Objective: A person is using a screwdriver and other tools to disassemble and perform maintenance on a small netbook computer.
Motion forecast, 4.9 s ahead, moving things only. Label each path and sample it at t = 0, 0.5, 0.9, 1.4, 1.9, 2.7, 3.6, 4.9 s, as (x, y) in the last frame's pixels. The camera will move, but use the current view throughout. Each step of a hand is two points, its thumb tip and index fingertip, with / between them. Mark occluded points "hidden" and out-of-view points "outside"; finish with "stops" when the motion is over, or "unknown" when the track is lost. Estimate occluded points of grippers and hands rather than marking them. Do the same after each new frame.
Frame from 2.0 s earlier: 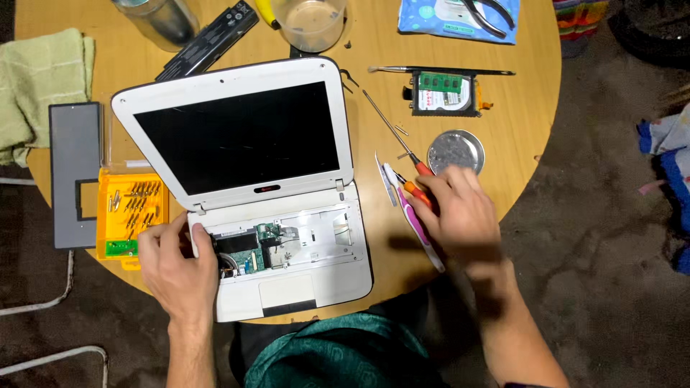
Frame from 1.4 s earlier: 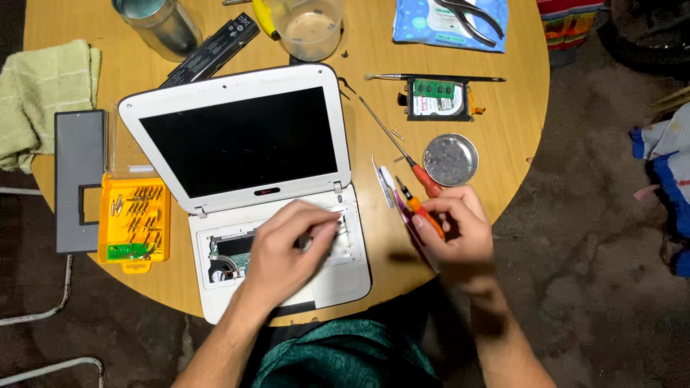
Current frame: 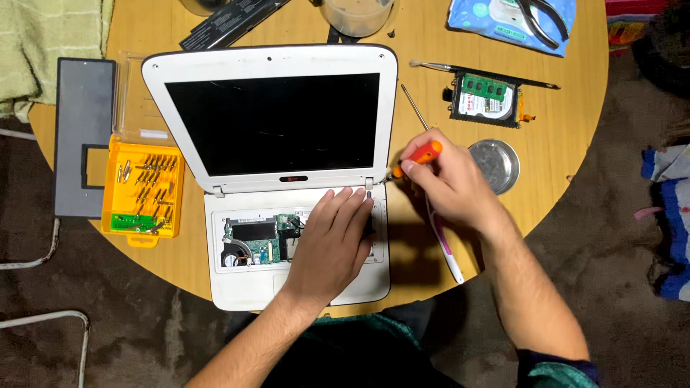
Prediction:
orange-handled bit screwdriver: (415, 161) (411, 142) (398, 130) (423, 150) (430, 162) (433, 177) (423, 170) (414, 196)
left hand: (372, 234)/(371, 200) (372, 233)/(372, 200) (372, 230)/(376, 195) (370, 215)/(376, 189) (367, 214)/(379, 189) (366, 214)/(381, 191) (363, 216)/(379, 190) (370, 225)/(375, 196)
right hand: (409, 165)/(408, 157) (407, 146)/(415, 126) (394, 141)/(392, 128) (419, 155)/(425, 137) (420, 164)/(432, 150) (427, 173)/(442, 163) (412, 178)/(414, 175) (414, 201)/(413, 191)

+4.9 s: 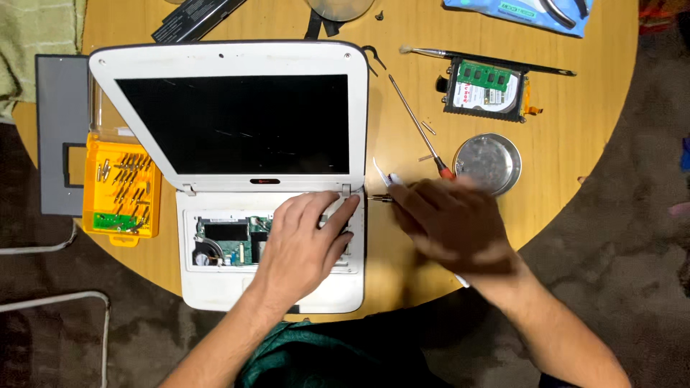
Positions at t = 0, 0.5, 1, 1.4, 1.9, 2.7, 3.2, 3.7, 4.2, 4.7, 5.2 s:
white netbook: (264, 178) (262, 178) (261, 181) (260, 186) (260, 187) (261, 186) (261, 185) (261, 186) (257, 190) stops
orange-handled bit screwdriver: (395, 200) (375, 203) (384, 257) (389, 248) (385, 246) (386, 244) (366, 234) (375, 249) (384, 263) (379, 272) (357, 268)
left hand: (349, 230)/(354, 199) (349, 252)/(344, 208) (345, 260)/(339, 215) (335, 272)/(335, 229) (330, 269)/(333, 232) (331, 267)/(338, 233) (335, 263)/(337, 231) (336, 264)/(339, 232) (332, 261)/(336, 232) (331, 254)/(337, 230) (185, 238)/(170, 211)
right hand: (396, 206)/(394, 195) (388, 222)/(369, 203) (367, 255)/(368, 233) (373, 242)/(365, 234) (369, 240)/(365, 232) (367, 240)/(361, 233) (367, 238)/(361, 232) (371, 236)/(370, 239) (372, 262)/(371, 254) (358, 272)/(361, 265) (337, 269)/(356, 238)

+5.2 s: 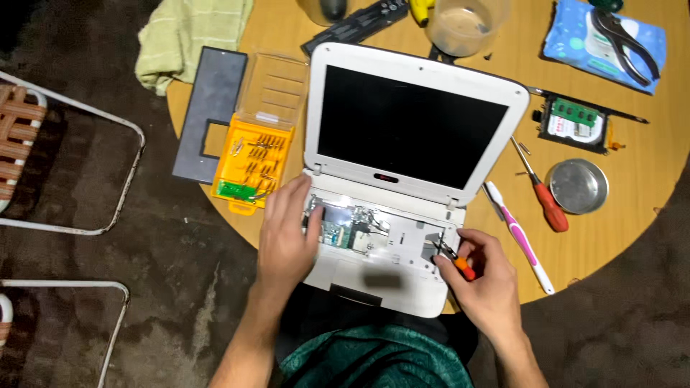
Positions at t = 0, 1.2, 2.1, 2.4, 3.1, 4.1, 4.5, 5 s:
orange-handled bit screwdriver: (458, 262) (415, 209) (426, 205) (428, 194) (416, 197) (416, 164) (402, 159) (408, 176)
left hand: (323, 206)/(316, 181) (356, 212)/(364, 191) (357, 216)/(365, 197) (358, 218)/(366, 197) (363, 221)/(370, 197) (363, 222)/(381, 199) (362, 227)/(381, 205) (362, 226)/(382, 205)
right hand: (439, 260)/(458, 236) (411, 213)/(411, 199) (417, 209)/(422, 196) (415, 200)/(424, 184) (410, 195)/(415, 188) (400, 182)/(416, 151) (392, 176)/(400, 134) (397, 186)/(404, 158)

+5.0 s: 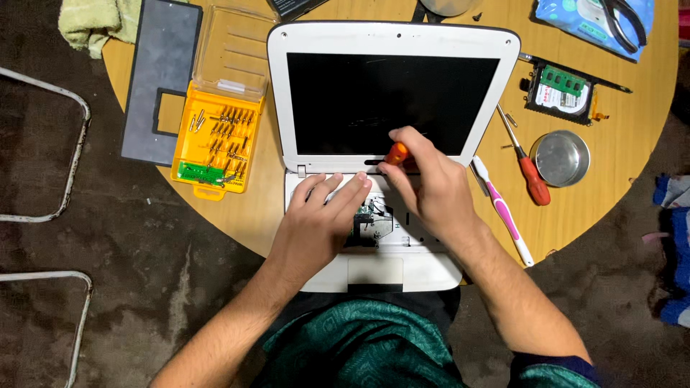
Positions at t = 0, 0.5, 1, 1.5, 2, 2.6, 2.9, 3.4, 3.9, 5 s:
orange-handled bit screwdriver: (396, 154) (404, 157) (400, 144) (399, 139) (399, 152) (407, 176) (405, 179) (404, 181) (398, 170) (396, 174)
left hand: (345, 208)/(367, 185) (347, 208)/(368, 184) (348, 210)/(366, 186) (350, 208)/(367, 183) (351, 207)/(367, 186) (352, 214)/(369, 190) (352, 213)/(370, 190) (352, 213)/(372, 189) (353, 214)/(373, 188) (361, 206)/(373, 189)
right hand: (383, 165)/(391, 134) (391, 165)/(409, 134) (385, 152)/(404, 116) (384, 149)/(399, 113) (388, 158)/(401, 124) (393, 179)/(411, 155) (388, 181)/(411, 158) (386, 183)/(410, 159) (392, 179)/(402, 144) (394, 182)/(400, 148)

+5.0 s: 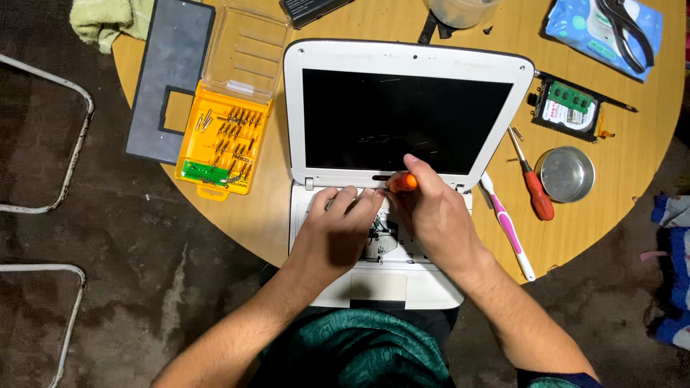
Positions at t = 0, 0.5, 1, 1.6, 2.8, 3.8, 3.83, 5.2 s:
orange-handled bit screwdriver: (401, 183) (398, 184) (395, 186) (394, 199) (442, 258) (428, 254) (429, 255) (464, 240)
left hand: (364, 213)/(377, 197) (365, 213)/(375, 197) (365, 217)/(375, 200) (365, 212)/(373, 202) (368, 212)/(386, 199) (337, 221)/(354, 197) (337, 221)/(353, 196) (291, 232)/(281, 194)
right hand: (398, 191)/(407, 158) (393, 192)/(399, 163) (393, 193)/(396, 165) (386, 199)/(390, 184) (434, 221)/(421, 205) (423, 222)/(415, 204) (423, 222)/(415, 204) (435, 214)/(434, 194)

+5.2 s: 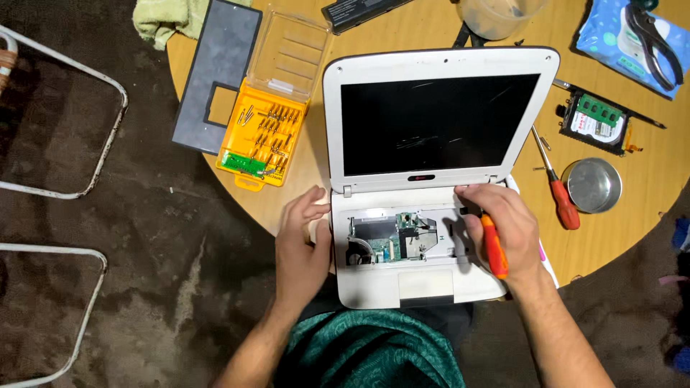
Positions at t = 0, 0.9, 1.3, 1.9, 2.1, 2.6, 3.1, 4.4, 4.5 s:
white netbook: (420, 175) (429, 169) (428, 169) (430, 170) (429, 173) (426, 175) (399, 187) stops
orange-handled bit screwdriver: (492, 241) (548, 252) (547, 261) (526, 272) (534, 274) (516, 276) (554, 263) (547, 299) (553, 302)
left hand: (321, 225)/(315, 188) (340, 209)/(334, 172) (337, 205)/(331, 204) (334, 213)/(326, 197) (338, 206)/(341, 207) (329, 211)/(341, 235) (303, 223)/(317, 235) (296, 212)/(314, 220) (297, 211)/(315, 222)
right hand: (463, 215)/(462, 196) (542, 222)/(539, 208) (539, 235)/(528, 217) (519, 245)/(516, 227) (526, 243)/(521, 235) (515, 244)/(514, 233) (530, 228)/(502, 244) (507, 275)/(494, 286) (513, 276)/(493, 286)

